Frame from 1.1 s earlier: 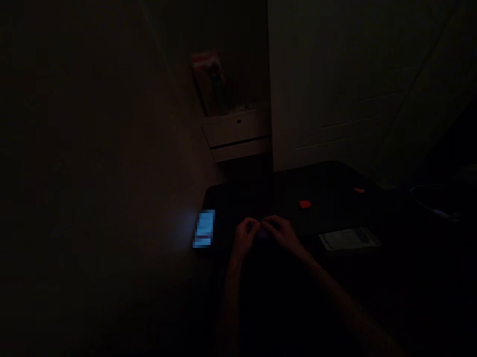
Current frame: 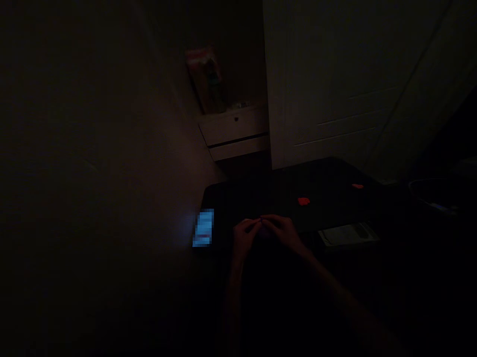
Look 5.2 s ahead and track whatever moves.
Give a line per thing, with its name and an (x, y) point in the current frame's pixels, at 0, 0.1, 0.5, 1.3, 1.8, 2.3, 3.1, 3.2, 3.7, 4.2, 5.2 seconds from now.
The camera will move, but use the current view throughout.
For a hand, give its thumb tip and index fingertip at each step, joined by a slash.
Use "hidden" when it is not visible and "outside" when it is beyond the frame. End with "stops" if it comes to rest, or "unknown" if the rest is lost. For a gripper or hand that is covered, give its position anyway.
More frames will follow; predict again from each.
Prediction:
left hand: (262, 223)/(262, 220) (262, 224)/(263, 221) (260, 224)/(262, 224) (255, 221)/(256, 225) (257, 220)/(258, 223) (253, 218)/(257, 220) (258, 224)/(259, 225) (259, 223)/(260, 224) (253, 218)/(254, 215) (279, 215)/(273, 202) (282, 212)/(274, 197)
right hand: (263, 221)/(259, 218) (264, 221)/(260, 218) (263, 222)/(259, 221) (260, 225)/(257, 219) (263, 222)/(258, 219) (262, 223)/(259, 219) (262, 220)/(261, 223) (263, 219)/(262, 222) (269, 216)/(268, 219) (279, 208)/(276, 208) (284, 208)/(285, 198)

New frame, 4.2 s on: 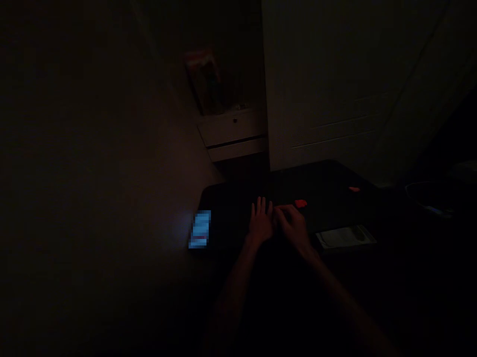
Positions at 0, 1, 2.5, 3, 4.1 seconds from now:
left hand: (277, 216)/(272, 203) (280, 214)/(273, 198) (250, 201)/(253, 197) (256, 232)/(259, 228) (262, 240)/(265, 231)
right hand: (278, 209)/(275, 210) (283, 209)/(284, 200) (271, 222)/(265, 217) (268, 230)/(261, 226) (274, 239)/(261, 230)

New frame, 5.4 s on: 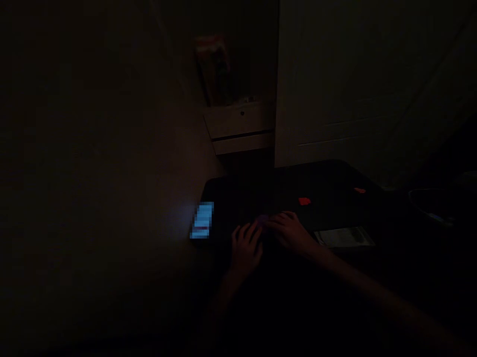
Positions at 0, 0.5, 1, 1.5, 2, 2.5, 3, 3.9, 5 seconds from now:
left hand: (260, 243)/(264, 228) (258, 230)/(255, 216) (258, 220)/(256, 215) (257, 233)/(264, 228) (248, 231)/(255, 224) (259, 238)/(263, 227) (258, 234)/(263, 226) (261, 221)/(261, 216) (261, 222)/(262, 217)
right hand: (276, 231)/(261, 222) (264, 228)/(266, 217) (264, 218)/(262, 211) (275, 228)/(263, 222) (272, 233)/(261, 229) (270, 233)/(257, 224) (268, 231)/(257, 224) (265, 220)/(263, 216) (265, 219)/(262, 217)

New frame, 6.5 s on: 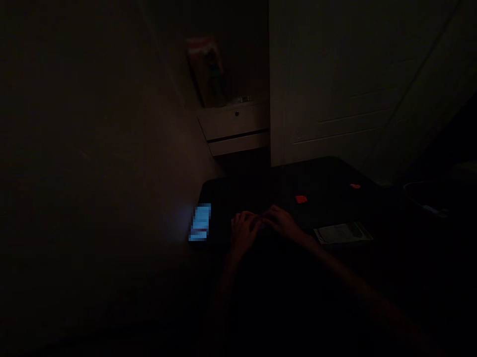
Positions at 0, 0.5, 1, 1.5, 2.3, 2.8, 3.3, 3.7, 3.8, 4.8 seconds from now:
left hand: (259, 222)/(259, 217) (260, 222)/(259, 217) (260, 223)/(260, 217) (261, 223)/(260, 218) (264, 227)/(261, 219) (264, 226)/(260, 217) (259, 222)/(255, 218) (255, 218)/(254, 217) (254, 218)/(254, 218) (246, 217)/(247, 212)
right hand: (263, 220)/(260, 217) (263, 219)/(260, 216) (264, 220)/(261, 220) (264, 223)/(265, 219) (265, 221)/(263, 217) (265, 220)/(262, 216) (261, 219)/(261, 216) (257, 216)/(255, 214) (257, 217)/(254, 215) (266, 230)/(255, 228)

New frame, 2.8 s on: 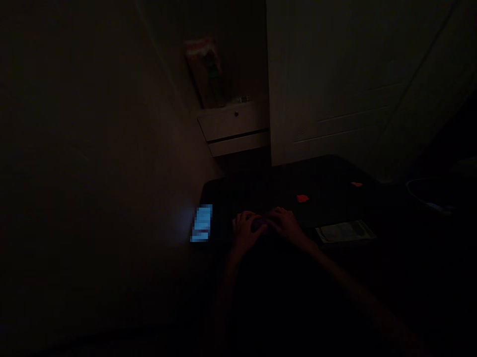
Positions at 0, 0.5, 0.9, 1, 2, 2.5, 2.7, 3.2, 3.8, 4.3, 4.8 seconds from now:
left hand: (265, 226)/(261, 217) (261, 222)/(257, 217) (256, 218)/(255, 217) (256, 218)/(255, 217) (247, 217)/(248, 212) (255, 222)/(253, 211) (256, 219)/(254, 211) (255, 219)/(255, 214) (254, 219)/(254, 218) (253, 218)/(254, 217) (256, 221)/(256, 218)
right hand: (267, 220)/(263, 216) (263, 219)/(262, 215) (258, 216)/(256, 214) (258, 217)/(256, 215) (267, 230)/(257, 228) (261, 217)/(260, 213) (258, 216)/(257, 211) (259, 217)/(254, 213) (258, 219)/(255, 218) stops

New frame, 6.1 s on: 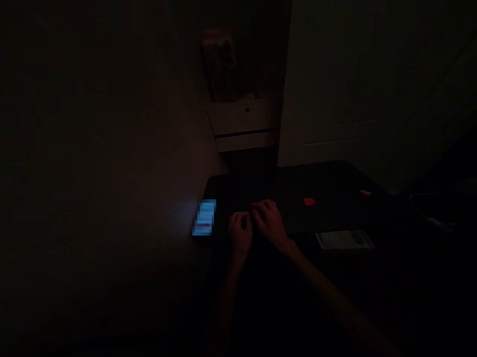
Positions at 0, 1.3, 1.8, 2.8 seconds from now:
purple folded paper: (252, 220) (263, 215) stops
left hand: (248, 218)/(250, 216) (263, 253)/(265, 247) (264, 252)/(264, 246) (208, 247)/(199, 244)
right hand: (255, 210)/(250, 206) (220, 210)/(216, 199) (220, 212)/(215, 202) (201, 222)/(214, 202)

